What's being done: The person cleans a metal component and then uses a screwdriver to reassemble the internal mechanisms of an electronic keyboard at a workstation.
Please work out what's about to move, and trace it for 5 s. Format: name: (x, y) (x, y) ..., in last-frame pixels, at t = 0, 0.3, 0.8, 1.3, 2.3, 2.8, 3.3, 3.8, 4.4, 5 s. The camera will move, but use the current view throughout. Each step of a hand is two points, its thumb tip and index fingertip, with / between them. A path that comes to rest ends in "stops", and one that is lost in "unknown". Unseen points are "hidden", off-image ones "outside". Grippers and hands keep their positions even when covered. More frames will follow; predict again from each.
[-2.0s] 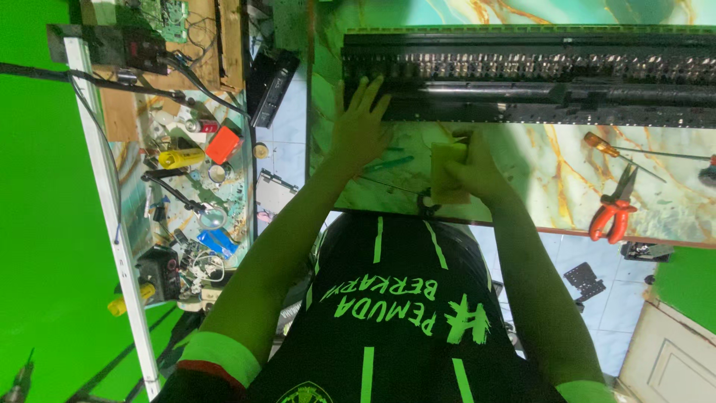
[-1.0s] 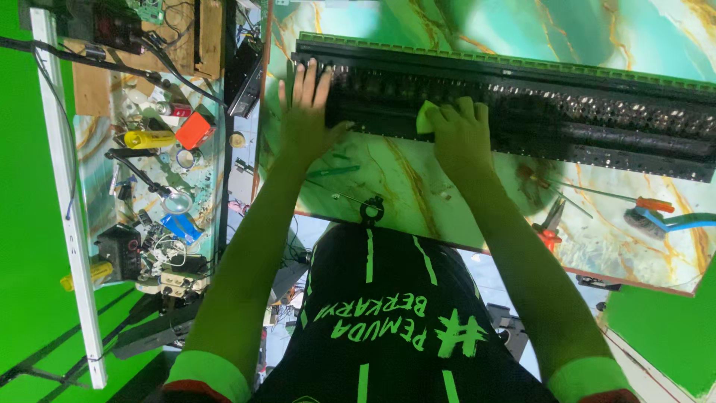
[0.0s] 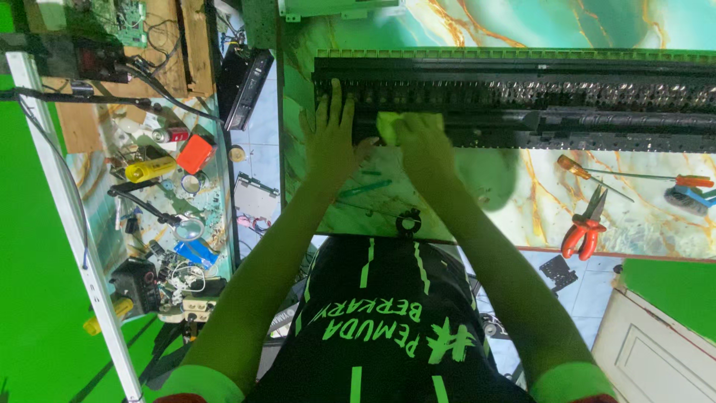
yellow sponge: (392, 128) (485, 125) (436, 113) (444, 116) (462, 97) (459, 105) (452, 99) (464, 99) (529, 70) (451, 122)
left hand: (377, 141)/(349, 95) (371, 141)/(344, 95) (373, 135)/(345, 92) (422, 135)/(404, 82) (413, 118)/(392, 74) (416, 118)/(395, 74) (417, 116)/(394, 74) (417, 120)/(395, 75) (411, 118)/(390, 74) (359, 144)/(345, 83)
right hand: (409, 139)/(404, 127) (490, 153)/(482, 131) (470, 122)/(469, 106) (471, 126)/(464, 107) (494, 109)/(484, 83) (485, 112)/(473, 89) (476, 114)/(460, 88) (488, 106)/(473, 81) (512, 104)/(513, 79) (469, 131)/(466, 121)

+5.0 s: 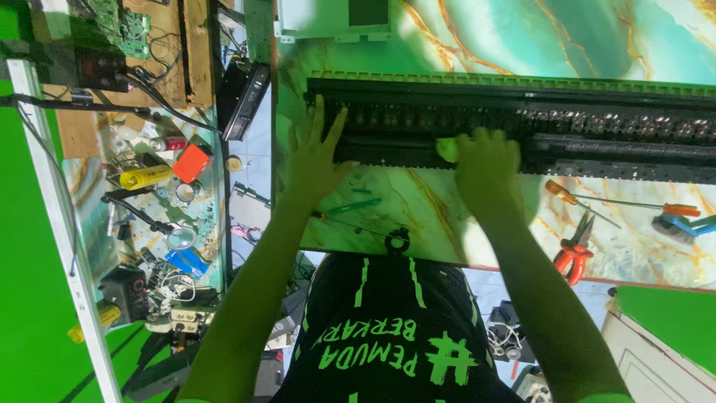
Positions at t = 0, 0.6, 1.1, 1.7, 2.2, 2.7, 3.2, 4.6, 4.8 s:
yellow sponge: (449, 149) (404, 161) (365, 158) (370, 156) (364, 173) (361, 162) (365, 157) (357, 149) (334, 149)
left hand: (355, 166)/(344, 107) (355, 180)/(334, 114) (350, 167)/(356, 142) (354, 166)/(370, 151) (355, 197)/(355, 175) (333, 176)/(295, 125) (333, 174)/(306, 125) (317, 162)/(300, 134) (325, 168)/(319, 141)
right hand: (466, 160)/(463, 149) (427, 164)/(417, 150) (406, 162)/(409, 145) (416, 166)/(426, 138) (408, 175)/(415, 142) (380, 169)/(380, 159) (379, 168)/(369, 154) (374, 162)/(368, 146) (354, 165)/(345, 146)

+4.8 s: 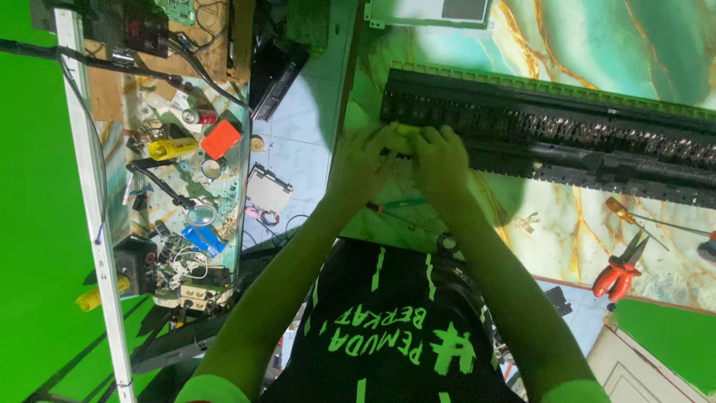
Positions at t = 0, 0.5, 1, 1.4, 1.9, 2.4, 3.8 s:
yellow sponge: (405, 137) (438, 149) (439, 143) (416, 141) (442, 147) (385, 120) (401, 159)
left hand: (396, 154)/(394, 126) (418, 148)/(433, 132) (419, 147)/(428, 132) (402, 147)/(415, 134) (420, 151)/(431, 133) (376, 137)/(373, 104) (391, 181)/(403, 162)
right hand: (420, 155)/(415, 134) (440, 163)/(453, 124) (447, 153)/(454, 124) (451, 153)/(456, 126) (454, 151)/(456, 125) (452, 148)/(453, 126) (450, 146)/(455, 126)

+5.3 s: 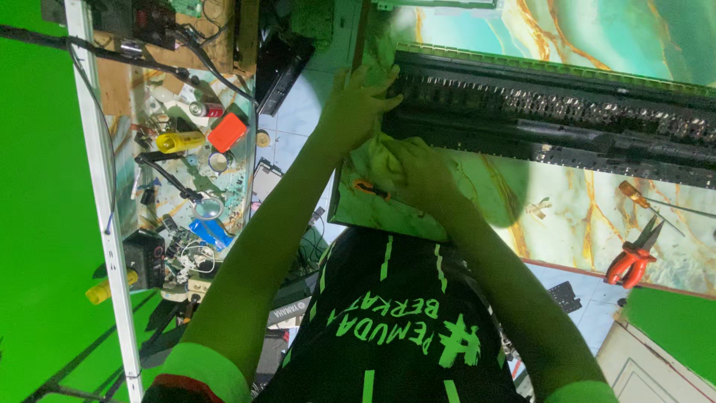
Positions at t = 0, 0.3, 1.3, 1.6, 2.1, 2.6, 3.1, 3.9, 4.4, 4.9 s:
yellow sponge: (386, 161) (406, 146) (430, 139) (434, 154) (427, 147) (409, 144) (397, 134) (473, 143) (473, 146) (477, 150)
left hand: (371, 110)/(399, 98) (376, 113)/(401, 95) (389, 122)/(394, 93) (384, 123)/(390, 93) (382, 118)/(385, 89) (380, 113)/(384, 85) (377, 109)/(380, 82) (381, 114)/(383, 84) (378, 105)/(382, 78) (374, 98)/(373, 64)
right hand: (383, 180)/(383, 143) (399, 167)/(401, 136) (441, 169)/(432, 146) (452, 169)/(443, 145) (460, 162)/(449, 147) (437, 157)/(435, 152) (426, 153)/(411, 126) (485, 161)/(488, 142) (483, 161)/(484, 141) (498, 168)/(487, 140)

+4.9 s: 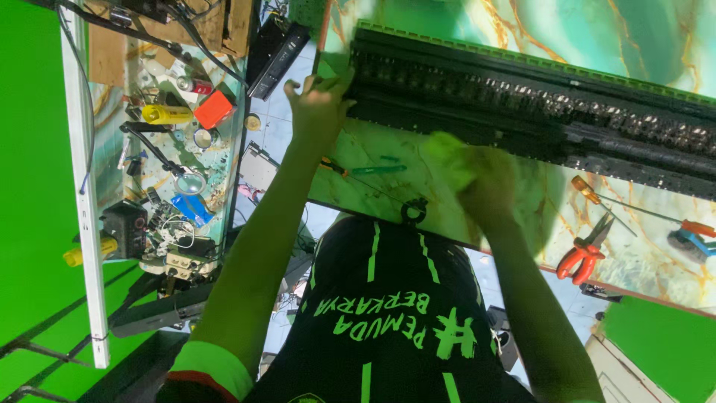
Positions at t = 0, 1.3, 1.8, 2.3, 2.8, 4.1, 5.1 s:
yellow sponge: (450, 158) (449, 138) (487, 158) (413, 115) (430, 123) (417, 157) (442, 150)
left hand: (351, 100)/(351, 67) (393, 139)/(392, 96) (395, 134)/(385, 93) (403, 131)/(407, 96) (398, 126)/(402, 96) (395, 127)/(401, 93) (389, 128)/(400, 94)
right hand: (470, 177)/(460, 149) (466, 151)/(465, 128) (489, 170)/(500, 139) (422, 136)/(413, 120) (430, 148)/(423, 130) (421, 173)/(417, 156) (441, 160)/(440, 142)

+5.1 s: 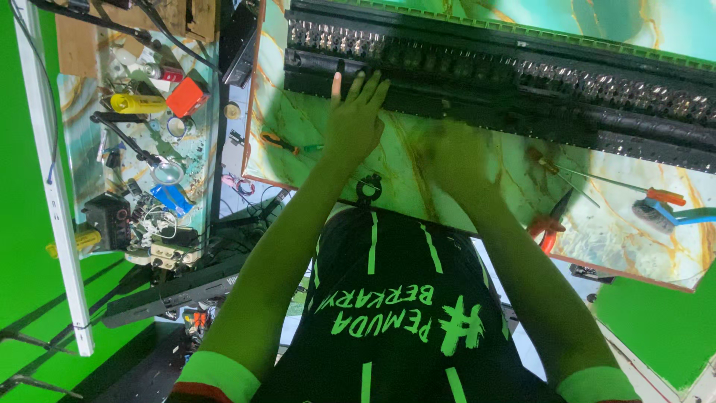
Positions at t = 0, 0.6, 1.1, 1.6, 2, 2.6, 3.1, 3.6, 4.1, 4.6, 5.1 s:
yellow sponge: (427, 141) (430, 120) (439, 121) (450, 146) stops
long screwdriver with orange and black handle: (295, 150) (295, 150) (295, 150) (295, 150) (295, 150) (316, 153) (410, 176) (490, 161) (490, 153) (492, 126) (501, 124)
left hand: (375, 116)/(385, 79) (378, 117)/(384, 81) (373, 117)/(383, 78) (398, 158)/(398, 126) (370, 180)/(375, 168) (373, 165)/(383, 153) (417, 102)/(418, 87) (404, 117)/(406, 112) (386, 102)/(390, 81) (390, 96)/(395, 80) (397, 103)/(399, 80)
right hand: (429, 149)/(428, 130) (425, 138)/(425, 121) (427, 146)/(426, 131) (457, 187)/(460, 180) (402, 193)/(401, 182) (406, 166)/(406, 153) (422, 163)/(420, 139) (432, 135)/(424, 120) (440, 118)/(436, 114) (444, 101)/(431, 100) (456, 99)/(440, 102)

